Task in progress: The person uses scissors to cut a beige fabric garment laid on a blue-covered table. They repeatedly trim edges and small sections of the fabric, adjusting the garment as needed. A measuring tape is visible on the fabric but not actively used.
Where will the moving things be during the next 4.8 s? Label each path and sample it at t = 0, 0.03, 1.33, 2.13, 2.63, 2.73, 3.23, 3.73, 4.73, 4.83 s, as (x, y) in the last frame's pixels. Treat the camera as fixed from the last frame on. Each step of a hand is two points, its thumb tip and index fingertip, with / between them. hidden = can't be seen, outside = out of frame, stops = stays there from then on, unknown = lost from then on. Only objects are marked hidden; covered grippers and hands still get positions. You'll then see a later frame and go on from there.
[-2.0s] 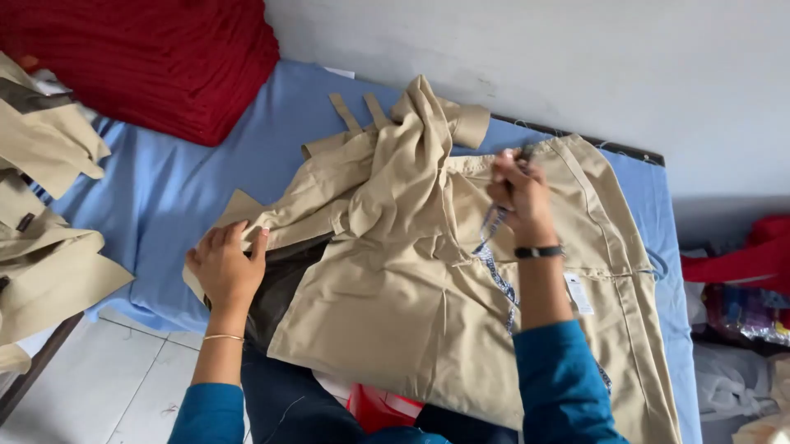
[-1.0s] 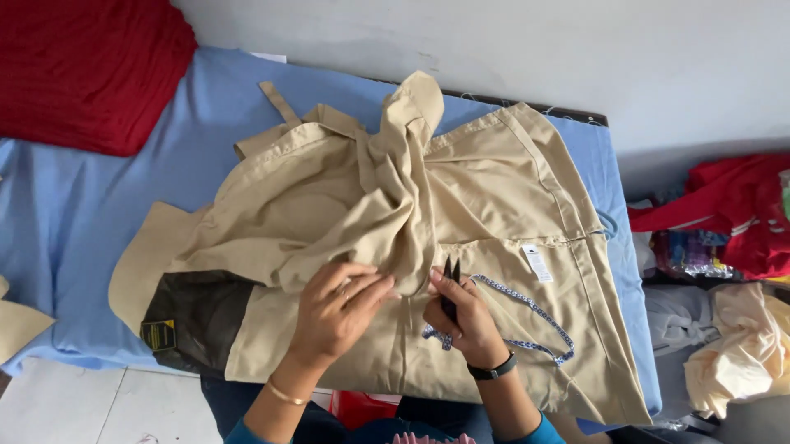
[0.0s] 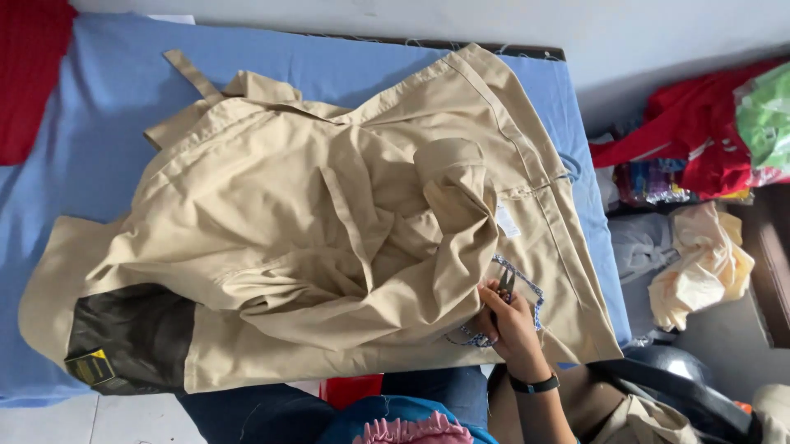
black thread snips: (506, 287) (502, 289) (470, 230) (452, 273) (388, 289) (388, 288) (384, 289) (387, 292) (382, 292) (380, 292)
blue and white patterned lanyard: (516, 281) (519, 285) (474, 299) (487, 285) stops
right hand: (479, 282)/(483, 305) (480, 285)/(478, 300) (445, 225)/(452, 228) (425, 268)/(433, 259) (379, 299)/(384, 290) (378, 297)/(384, 289) (374, 300)/(379, 288) stops

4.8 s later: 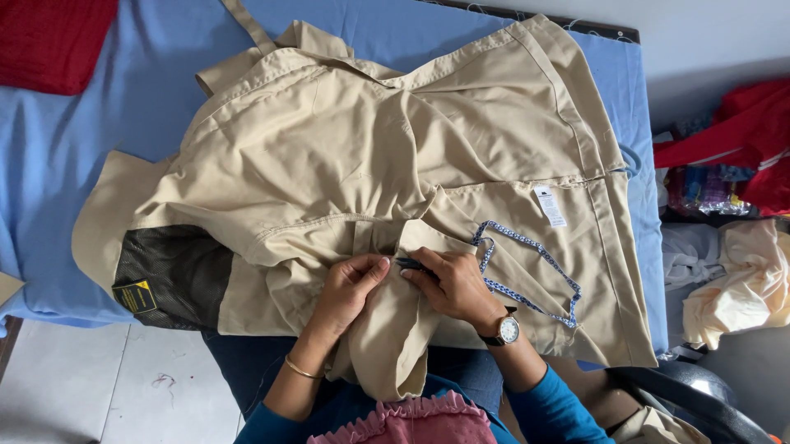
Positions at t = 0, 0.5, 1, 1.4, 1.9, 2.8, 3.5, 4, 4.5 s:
black thread snips: (415, 264) (419, 271) (436, 266) (442, 262) (445, 267) (444, 267) (444, 266) (447, 269) (453, 265)
left hand: (391, 259)/(395, 269) (389, 262)/(392, 272) (402, 261)/(400, 255) (401, 263)/(407, 256) (414, 274)/(419, 266) (418, 274)/(428, 272) (416, 276)/(426, 273) (414, 282)/(423, 281) (411, 286)/(418, 272)
right hand: (409, 271)/(412, 266) (409, 274)/(414, 272) (423, 275)/(425, 259) (427, 271)/(434, 251) (428, 271)/(440, 250) (431, 272)/(441, 254) (431, 272)/(441, 256) (434, 269)/(441, 260) (441, 265)/(450, 253)

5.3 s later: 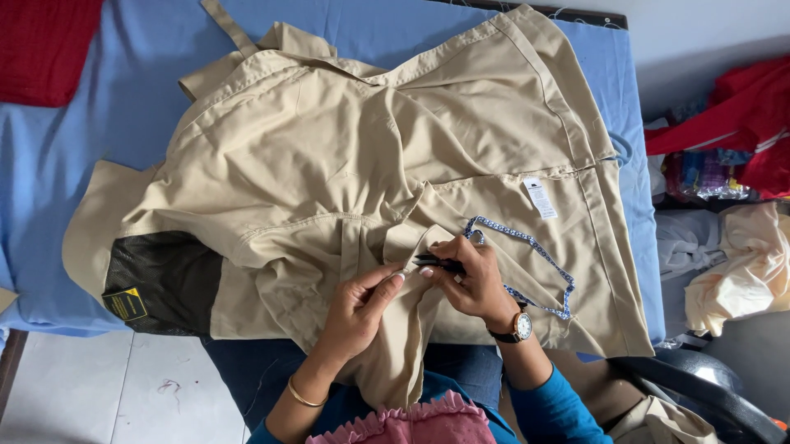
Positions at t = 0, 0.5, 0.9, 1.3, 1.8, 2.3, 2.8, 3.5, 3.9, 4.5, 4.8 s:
black thread snips: (438, 263) (444, 266) (432, 270) (448, 276) (527, 244) (437, 278) (435, 273) (473, 246) (462, 266) (447, 296) (426, 297)
blue and white patterned lanyard: (523, 264) (523, 264) (523, 264) (523, 264) (543, 267) (514, 265) stops
left hand: (396, 285)/(407, 274) (397, 283)/(410, 272) (399, 281)/(410, 271) (399, 283)/(412, 276) (404, 286)/(416, 274) (403, 286)/(411, 272) (407, 289)/(415, 277) (421, 296)/(417, 287) (398, 269)/(396, 271) (393, 293)/(401, 276) (399, 297)/(403, 278)
right hand: (424, 266)/(432, 252) (429, 268)/(435, 257) (421, 274)/(427, 259) (419, 289)/(429, 257) (481, 242)/(492, 264) (421, 291)/(428, 267) (428, 279)/(449, 278) (448, 275)/(456, 232) (430, 305)/(429, 313) (422, 299)/(424, 291) (409, 306)/(411, 287)

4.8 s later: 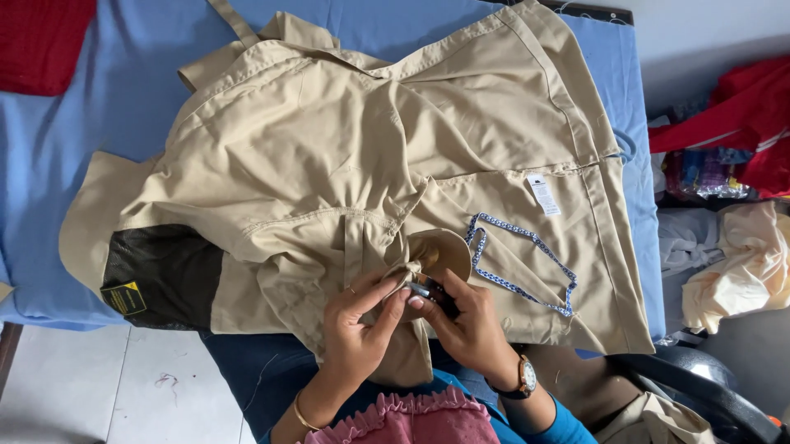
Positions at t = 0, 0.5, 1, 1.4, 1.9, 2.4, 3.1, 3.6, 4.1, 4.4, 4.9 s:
left hand: (404, 293)/(408, 273) (405, 296)/(414, 276) (407, 301)/(415, 285) (408, 302)/(415, 286) (400, 298)/(415, 282) (403, 300)/(411, 300) (400, 299)/(411, 303) (401, 304)/(410, 299) (401, 302)/(410, 298) (403, 301)/(411, 289) (407, 300)/(413, 287)
right hand: (413, 302)/(415, 282) (414, 301)/(413, 296) (423, 297)/(441, 306) (426, 299)/(440, 305) (426, 298)/(439, 296) (427, 298)/(439, 287) (427, 297)/(434, 285) (427, 301)/(440, 291) (429, 299)/(428, 282) (431, 302)/(435, 283) (418, 310)/(442, 328)

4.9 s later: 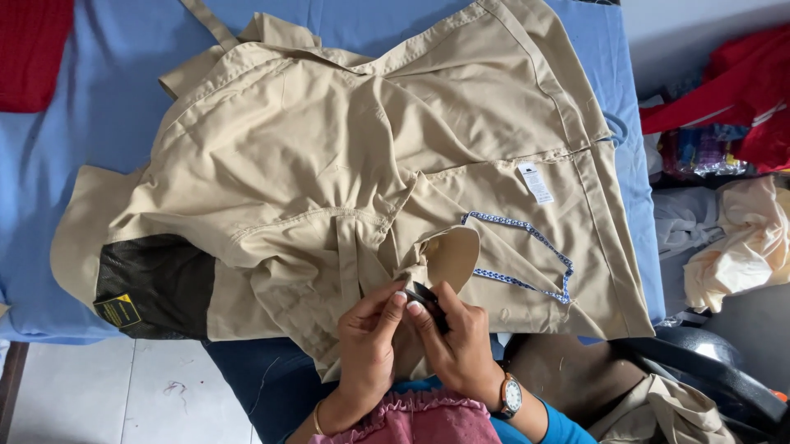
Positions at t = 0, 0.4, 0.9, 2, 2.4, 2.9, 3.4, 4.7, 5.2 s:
black thread snips: (426, 302) (426, 302) (425, 301) (486, 242) (475, 252) (472, 264) (474, 262) (429, 282) (431, 280)
left hand: (402, 297)/(408, 283) (398, 298)/(411, 284) (400, 298)/(416, 284) (407, 312)/(382, 315) (402, 294)/(413, 289) (387, 279)/(392, 273) (408, 296)/(392, 269) (404, 288)/(411, 282) (402, 287)/(409, 280)
right hand: (412, 307)/(438, 323) (413, 306)/(435, 324) (416, 304)/(432, 317) (459, 235)/(481, 257) (452, 251)/(478, 275) (449, 258)/(454, 279) (451, 256)/(452, 276) (427, 291)/(438, 280) (424, 288)/(437, 280)

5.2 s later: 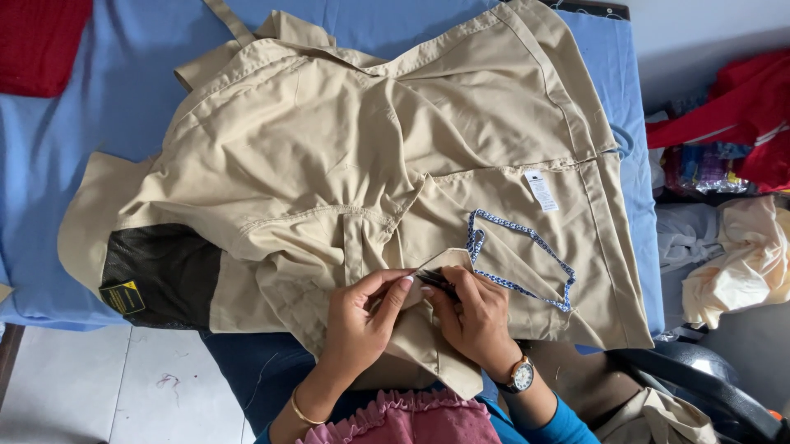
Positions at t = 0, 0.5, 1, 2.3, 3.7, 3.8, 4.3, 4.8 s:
black thread snips: (436, 281) (433, 283) (430, 283) (428, 284) (495, 266) (494, 263) (471, 258) (484, 254)
left hand: (408, 286)/(415, 281) (408, 284)/(415, 278) (410, 286)/(416, 282) (400, 278)/(407, 282) (395, 278)/(402, 294) (396, 278)/(403, 288) (366, 258)/(370, 248) unknown
right hand: (429, 289)/(442, 281) (426, 290)/(438, 284) (426, 287)/(435, 284) (422, 288)/(433, 282) (457, 268)/(483, 258) (455, 268)/(475, 250) (442, 259)/(447, 260) (458, 249)/(461, 259)

